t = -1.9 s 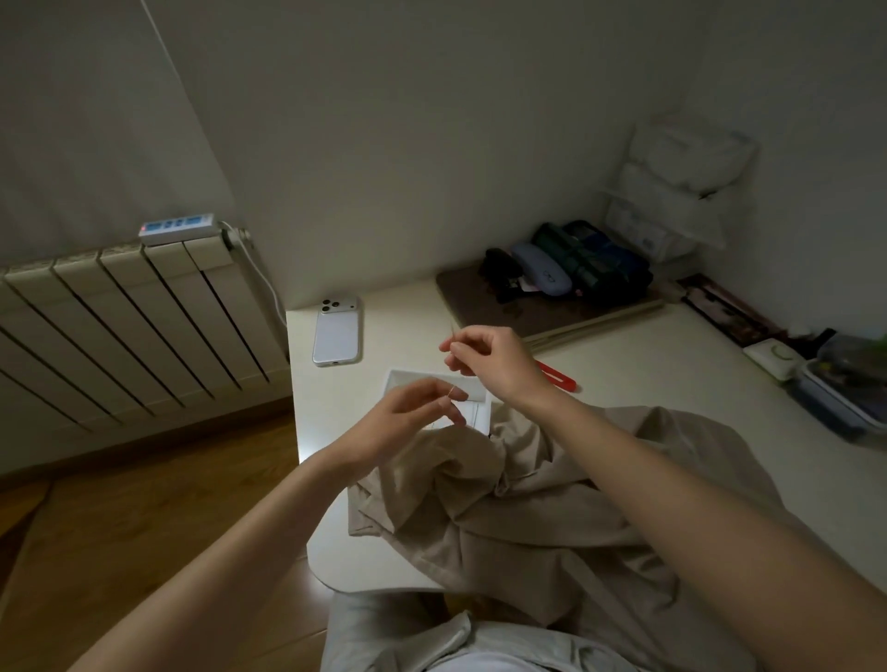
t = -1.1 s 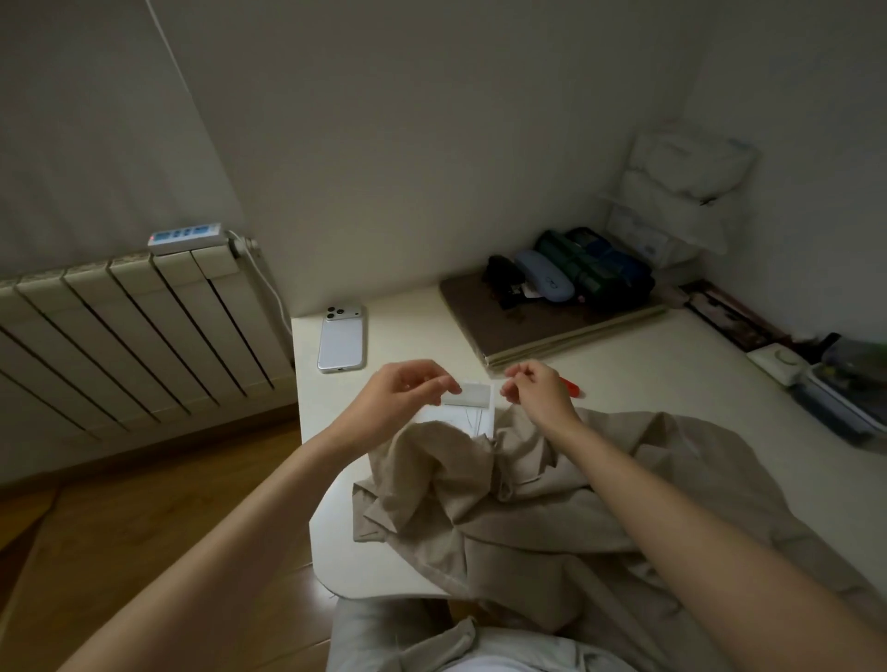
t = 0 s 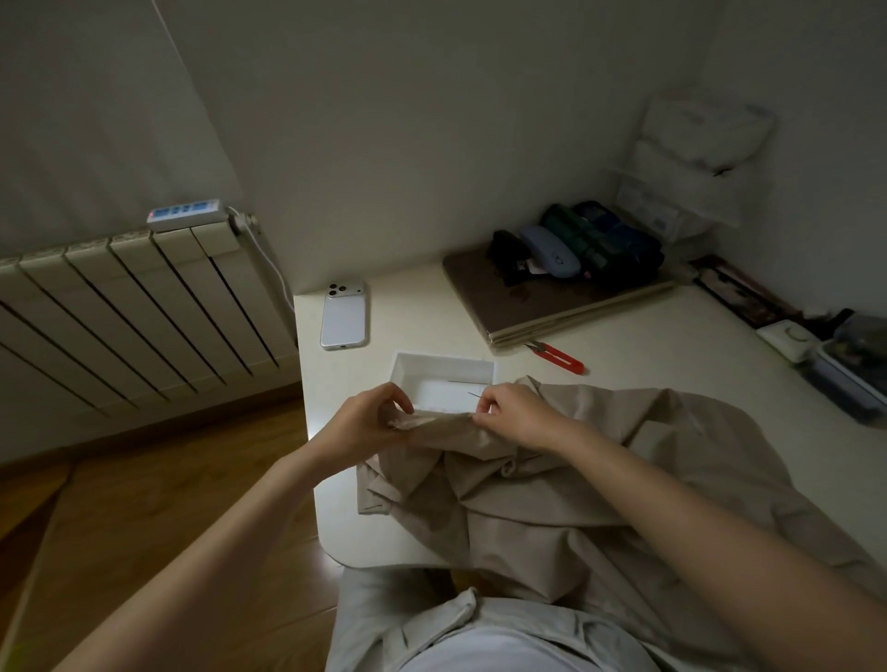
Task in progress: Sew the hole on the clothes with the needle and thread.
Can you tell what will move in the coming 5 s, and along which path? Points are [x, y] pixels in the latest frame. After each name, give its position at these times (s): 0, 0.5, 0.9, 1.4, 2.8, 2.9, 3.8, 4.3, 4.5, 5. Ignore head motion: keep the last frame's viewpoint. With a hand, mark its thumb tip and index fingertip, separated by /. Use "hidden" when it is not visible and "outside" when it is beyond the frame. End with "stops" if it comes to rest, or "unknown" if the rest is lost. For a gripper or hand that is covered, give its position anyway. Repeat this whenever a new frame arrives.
sewing needle with thread: [477, 396] [462, 398] [445, 397] [444, 406] [445, 404] [445, 404] [436, 399] [435, 393] [439, 393] [443, 408]
left hand: [412, 426]/[411, 409] [416, 406]/[413, 402] [426, 404]/[419, 395] [423, 412]/[423, 421] [439, 417]/[425, 390] [431, 412]/[424, 382] [430, 395]/[434, 404] [417, 382]/[423, 390] stops
right hand: [470, 412]/[474, 414] [458, 399]/[464, 400] [432, 410]/[435, 414] [442, 408]/[443, 414] [439, 408]/[446, 416] [440, 408]/[446, 417] [464, 393]/[437, 394] [452, 396]/[431, 393] [454, 398]/[443, 396] [452, 404]/[446, 414]

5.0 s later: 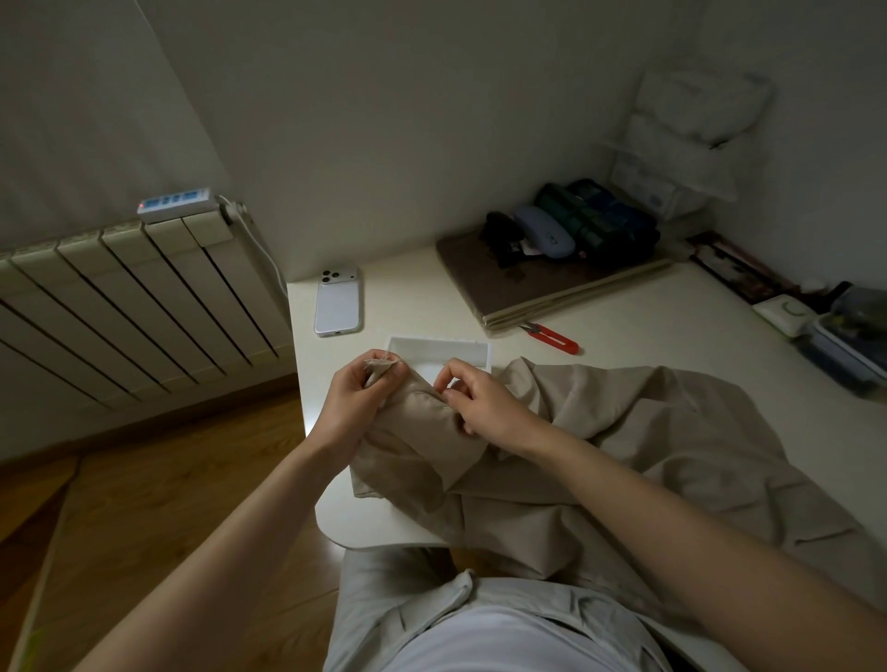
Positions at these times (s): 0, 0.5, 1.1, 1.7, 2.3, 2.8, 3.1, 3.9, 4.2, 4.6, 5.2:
sewing needle with thread: [434, 389] [433, 386] [426, 377] [416, 371] [410, 364] [475, 368] [448, 352] [398, 351] [389, 345] [374, 346] [416, 350]
left hand: [404, 360]/[410, 370] [415, 365]/[423, 376] [417, 369]/[437, 386] [414, 362]/[426, 377] [419, 365]/[427, 378] [387, 333]/[392, 340] [401, 339]/[406, 344] [400, 342]/[409, 346] [389, 340]/[397, 348] [375, 336]/[379, 340] [409, 338]/[418, 347]
right hand: [442, 386]/[437, 395] [433, 385]/[426, 392] [423, 381]/[412, 383] [446, 371]/[436, 363] [414, 359]/[407, 353] [488, 355]/[472, 372] [448, 355]/[451, 353] [441, 356]/[446, 368] [418, 446]/[424, 458] [474, 415]/[477, 420] [423, 357]/[424, 359]

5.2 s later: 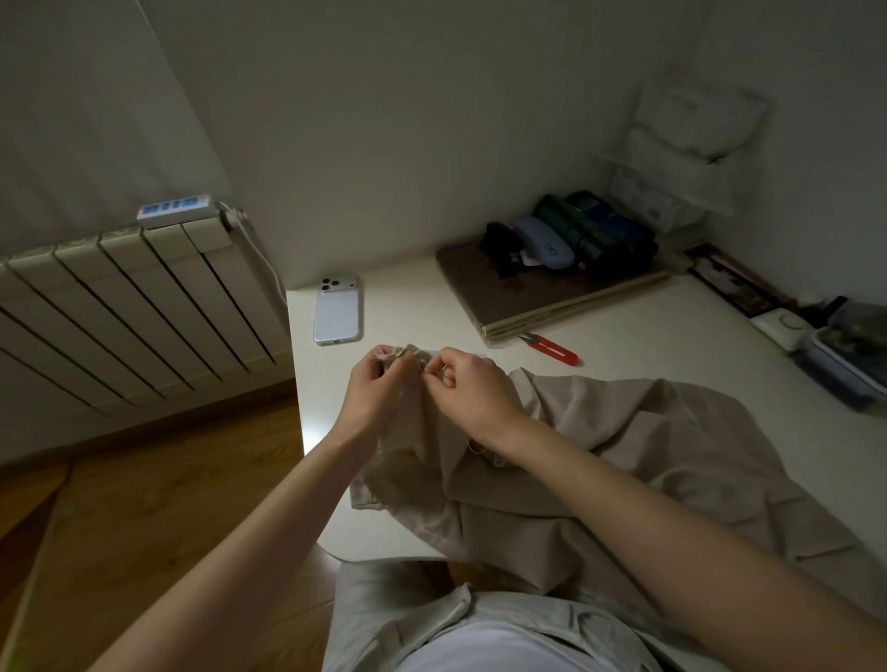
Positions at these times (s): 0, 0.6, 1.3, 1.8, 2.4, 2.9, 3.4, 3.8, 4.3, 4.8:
sewing needle with thread: [417, 362] [434, 348] [454, 354] [440, 383] [431, 371] [422, 368] [424, 348] [396, 349] [404, 361] [431, 372]
left hand: [410, 349]/[418, 359] [431, 364]/[437, 370] [426, 369]/[432, 377] [410, 359]/[415, 364] [422, 370]/[429, 372] [411, 369]/[417, 368] [423, 376]/[437, 374] [400, 362]/[414, 363] [407, 376]/[421, 382] [434, 394]/[447, 397]
right hand: [424, 368]/[425, 371] [460, 350]/[435, 351] [462, 362]/[446, 362] [443, 384]/[444, 390] [435, 377]/[436, 382] [428, 384]/[418, 376] [427, 378]/[435, 394] [436, 399]/[437, 430] [495, 402]/[494, 412] [424, 380]/[425, 377]

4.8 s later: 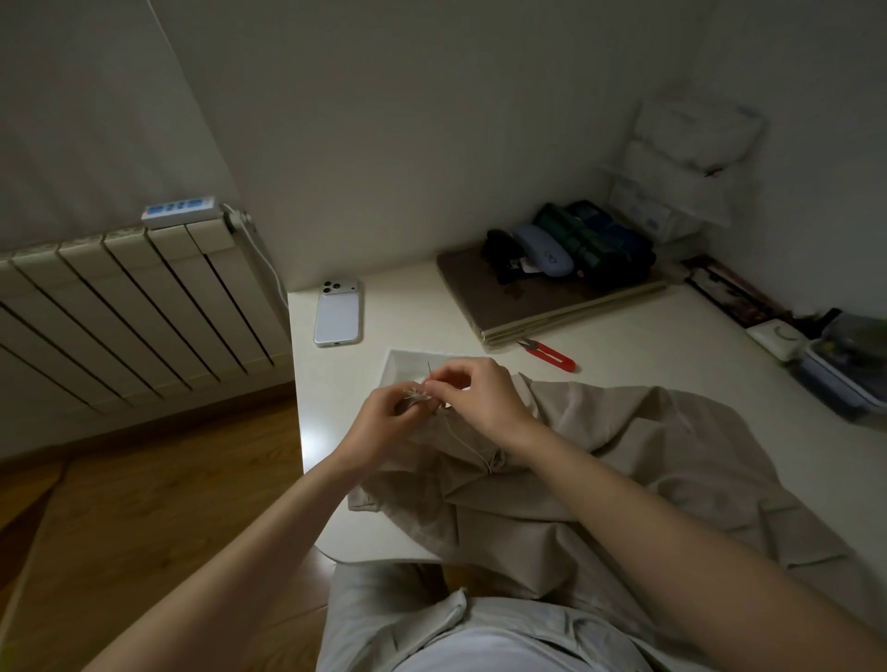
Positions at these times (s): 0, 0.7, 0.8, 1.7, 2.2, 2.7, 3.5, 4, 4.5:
sewing needle with thread: [430, 374] [491, 305] [499, 297] [522, 332] [465, 371] [440, 425] [405, 385] [414, 392] [414, 398]
left hand: [432, 396]/[445, 399] [419, 484]/[421, 484] [409, 494]/[409, 494] [429, 346]/[442, 367] [398, 399]/[399, 387] [386, 463]/[376, 453] [402, 416]/[393, 404] [384, 377]/[392, 380] [381, 370]/[390, 379]
right hand: [423, 381]/[423, 379] [496, 308]/[483, 318] [506, 299]/[493, 308] [529, 333]/[518, 343] [471, 371]/[459, 381] [444, 420]/[438, 432] [421, 388]/[403, 392] [425, 393]/[408, 394] [425, 400]/[409, 406]

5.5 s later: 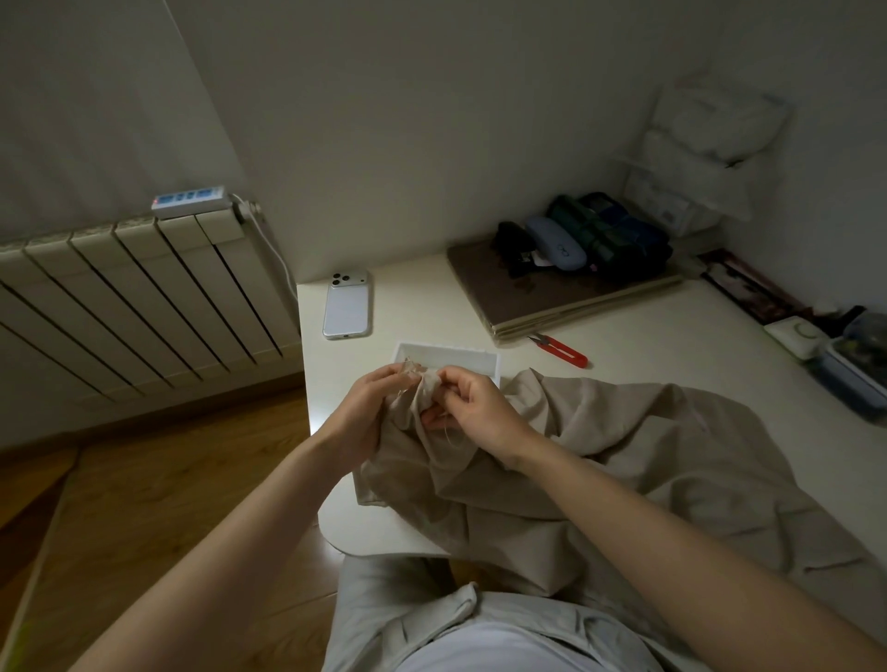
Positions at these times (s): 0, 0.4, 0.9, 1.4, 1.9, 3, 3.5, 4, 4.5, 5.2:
sewing needle with thread: [431, 382] [429, 380] [410, 379] [442, 377] [467, 373] [488, 394] [447, 379] [454, 389] [434, 375] [432, 384]
left hand: [420, 372]/[436, 379] [424, 376]/[426, 369] [422, 379]/[419, 373] [414, 374]/[399, 364] [422, 372]/[409, 362] [418, 368]/[405, 361] [413, 367]/[418, 372] [415, 367]/[421, 370] [430, 383]/[436, 383] [420, 380]/[429, 389]
right hand: [433, 387]/[413, 388] [444, 383]/[437, 382] [416, 380]/[409, 375] [443, 381]/[430, 399] [470, 374]/[464, 374] [487, 393]/[486, 395] [445, 380]/[443, 389] [441, 386]/[443, 394] [442, 379]/[439, 389] [433, 387]/[435, 398]

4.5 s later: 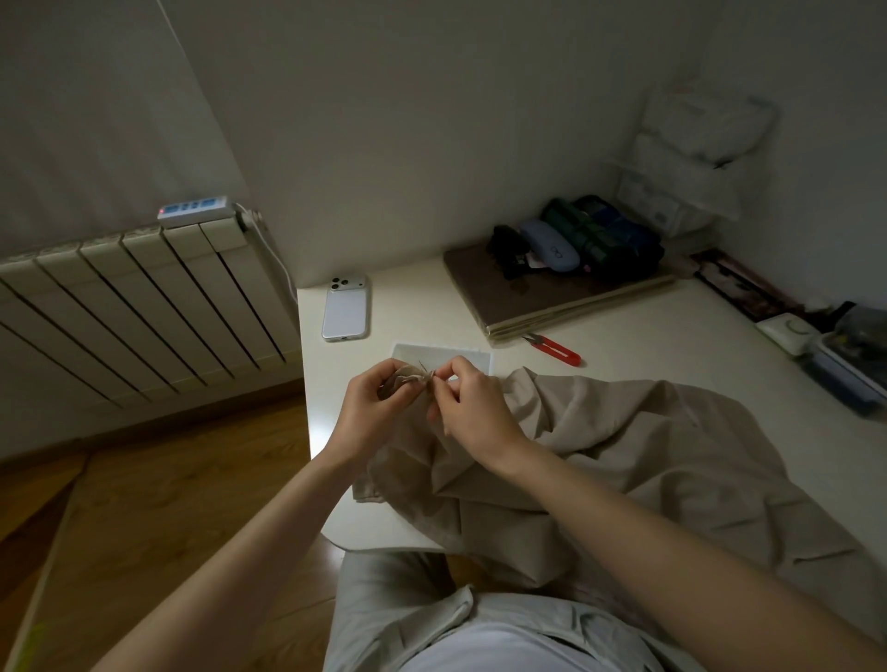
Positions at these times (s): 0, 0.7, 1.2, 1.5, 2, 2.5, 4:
sewing needle with thread: [425, 371] [423, 379] [426, 348] [398, 332] [435, 353] [474, 332] [504, 368]
left hand: [421, 379]/[428, 379] [412, 377]/[421, 385] [426, 365]/[439, 373] [402, 347]/[412, 353] [427, 372]/[434, 376] [419, 366]/[434, 373] [407, 375]/[410, 393]
right hand: [433, 376]/[431, 385] [423, 383]/[427, 393] [427, 381]/[435, 398] [430, 449]/[432, 467] [439, 359]/[434, 366] [463, 338]/[446, 342] [493, 386]/[497, 395]

